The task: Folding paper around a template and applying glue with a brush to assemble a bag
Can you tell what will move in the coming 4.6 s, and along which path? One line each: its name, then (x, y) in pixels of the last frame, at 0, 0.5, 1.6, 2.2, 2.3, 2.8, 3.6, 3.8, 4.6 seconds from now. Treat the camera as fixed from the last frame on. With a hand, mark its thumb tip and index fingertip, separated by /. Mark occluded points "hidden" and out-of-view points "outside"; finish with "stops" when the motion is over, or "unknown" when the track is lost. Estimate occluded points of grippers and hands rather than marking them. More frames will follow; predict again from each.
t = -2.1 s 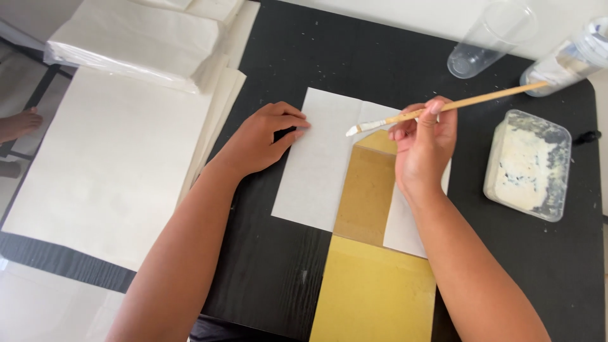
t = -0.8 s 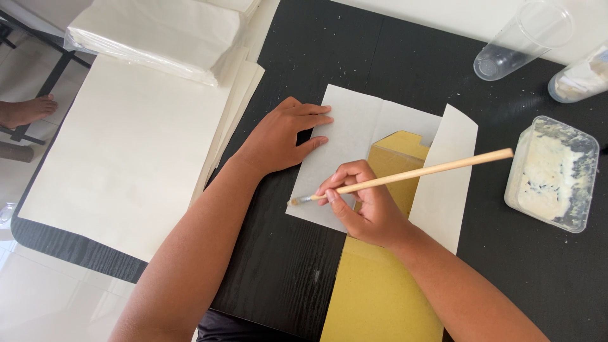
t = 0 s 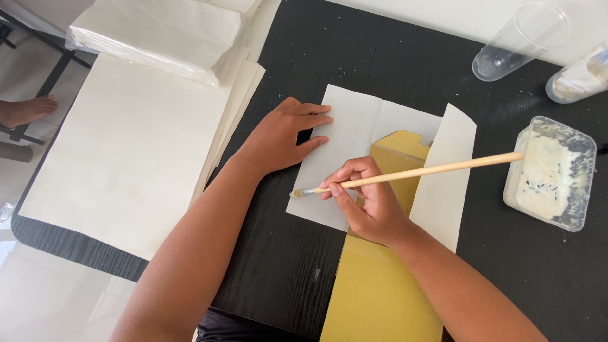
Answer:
long wooden glue brush: (407, 174) (396, 146) (406, 171) (402, 157) (417, 164) (391, 171) (403, 189) (412, 185) outside
left hand: (326, 140)/(329, 121) (326, 139)/(329, 120) (326, 139)/(328, 120) (327, 140)/(329, 120) (327, 140)/(329, 120) (326, 139)/(329, 120) (326, 138)/(329, 120) (325, 138)/(331, 121) (398, 231)/(426, 189)
right hand: (332, 191)/(338, 180) (340, 174)/(352, 168) (335, 184)/(343, 176) (338, 178)/(347, 170) (344, 171)/(354, 165) (330, 198)/(337, 189) (329, 199)/(333, 191) (327, 208)/(327, 195) outside

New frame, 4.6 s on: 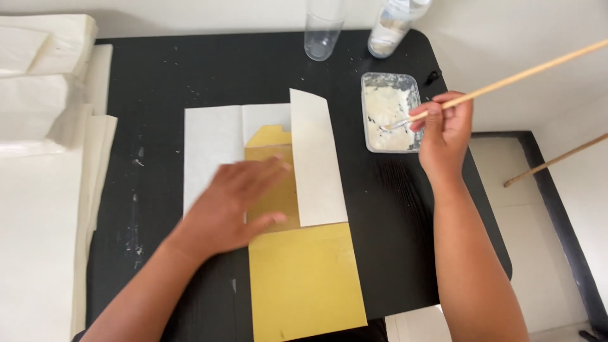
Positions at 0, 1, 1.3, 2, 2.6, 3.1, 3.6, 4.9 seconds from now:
long wooden glue brush: (503, 83) (466, 85) (484, 85) (489, 104) (451, 93) (444, 92) (456, 90) (497, 92)
left hand: (279, 214)/(284, 169) (304, 240)/(310, 200) stops
right hand: (434, 102)/(436, 103) (425, 101)/(424, 107) (431, 100)/(431, 106) (419, 114)/(417, 105) (425, 101)/(420, 96) (413, 105)/(410, 98) (412, 106)/(413, 105) (433, 103)/(430, 102)

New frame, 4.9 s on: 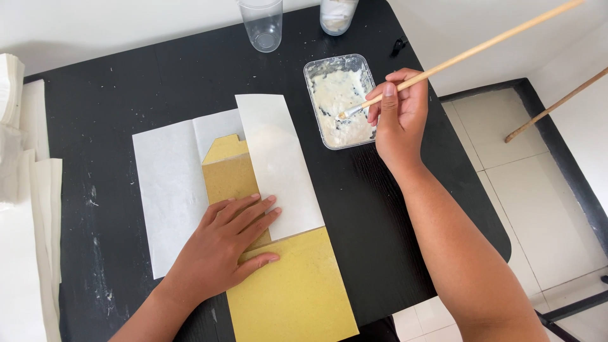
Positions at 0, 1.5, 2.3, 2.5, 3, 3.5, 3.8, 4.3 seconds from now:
long wooden glue brush: (460, 58) (439, 68) (413, 69) (411, 68) (409, 86) (432, 81) (295, 96) (179, 102)
left hand: (277, 256)/(280, 210) (277, 256)/(280, 210) (277, 256)/(281, 210) (277, 256)/(280, 210) (277, 254)/(280, 209) (277, 259)/(274, 216) (278, 263)/(274, 217) (227, 262)/(215, 259)
right hand: (390, 83)/(388, 81) (383, 85)/(381, 84) (356, 101)/(347, 107) (368, 93)/(364, 96) (369, 99)/(364, 98) (375, 94)/(383, 88) (249, 134)/(256, 123) (158, 136)/(163, 127)

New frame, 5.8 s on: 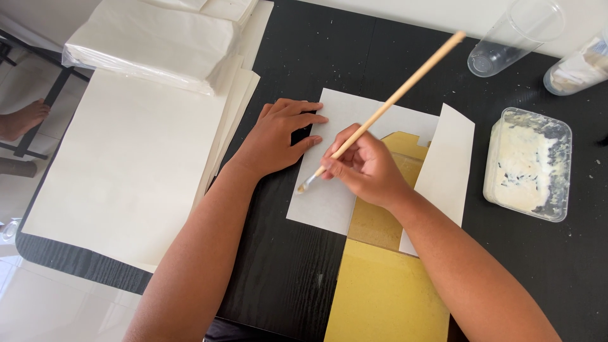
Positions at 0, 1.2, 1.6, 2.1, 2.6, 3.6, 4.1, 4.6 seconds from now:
long wooden glue brush: (381, 111) (398, 124) (403, 121) (417, 112) (423, 120) (405, 97) (419, 110) (420, 121)
left hand: (320, 140)/(325, 122) (312, 129)/(322, 121) (312, 129)/(322, 121) (312, 129)/(322, 121) (310, 127)/(322, 120) (310, 129)/(322, 120) (303, 122)/(322, 120) (300, 122)/(322, 118)
right hand: (325, 161)/(335, 151) (335, 158)/(343, 152) (338, 154)/(345, 143) (345, 141)/(352, 133) (343, 146)/(350, 136) (343, 123)/(351, 125) (348, 127)/(358, 124) (348, 136)/(353, 131)

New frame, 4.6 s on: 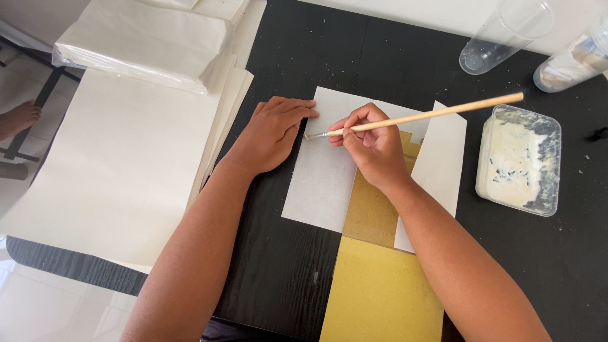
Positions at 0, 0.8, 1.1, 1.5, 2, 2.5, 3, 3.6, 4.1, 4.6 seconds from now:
long wooden glue brush: (414, 117) (413, 132) (420, 135) (415, 131) (412, 129) (404, 138) (453, 118) (458, 104) (402, 46) (392, 56)
left hand: (295, 119)/(317, 115) (297, 107)/(318, 115) (299, 105)/(317, 110) (301, 108)/(317, 110) (300, 106)/(316, 111) (299, 105)/(315, 109) (325, 134)/(322, 113) (382, 250)/(382, 187) stops
right hand: (343, 132)/(347, 128) (341, 146)/(344, 145) (350, 133)/(352, 134) (344, 141)/(347, 141) (342, 138)/(344, 138) (334, 168)/(337, 166) (392, 100)/(401, 94) (385, 94)/(391, 92) (336, 90)/(344, 83) (334, 96)/(343, 91)

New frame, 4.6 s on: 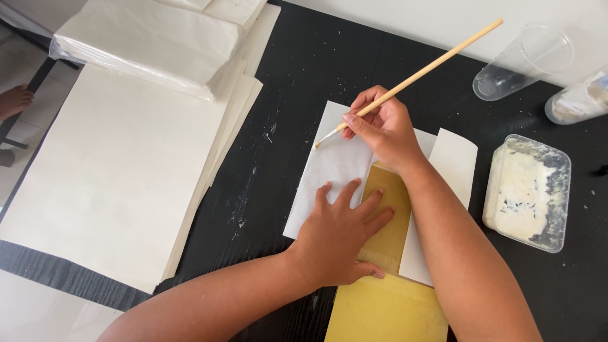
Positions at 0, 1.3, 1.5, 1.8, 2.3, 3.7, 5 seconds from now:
long wooden glue brush: (409, 82) (438, 84) (424, 86) (431, 84) (438, 83) (433, 81) (436, 89)
right hand: (345, 116)/(355, 111) (351, 109)/(361, 112) (348, 119)/(359, 119) (352, 110)/(363, 111) (365, 98)/(376, 101) (360, 96)/(369, 100) (367, 100)/(379, 101)

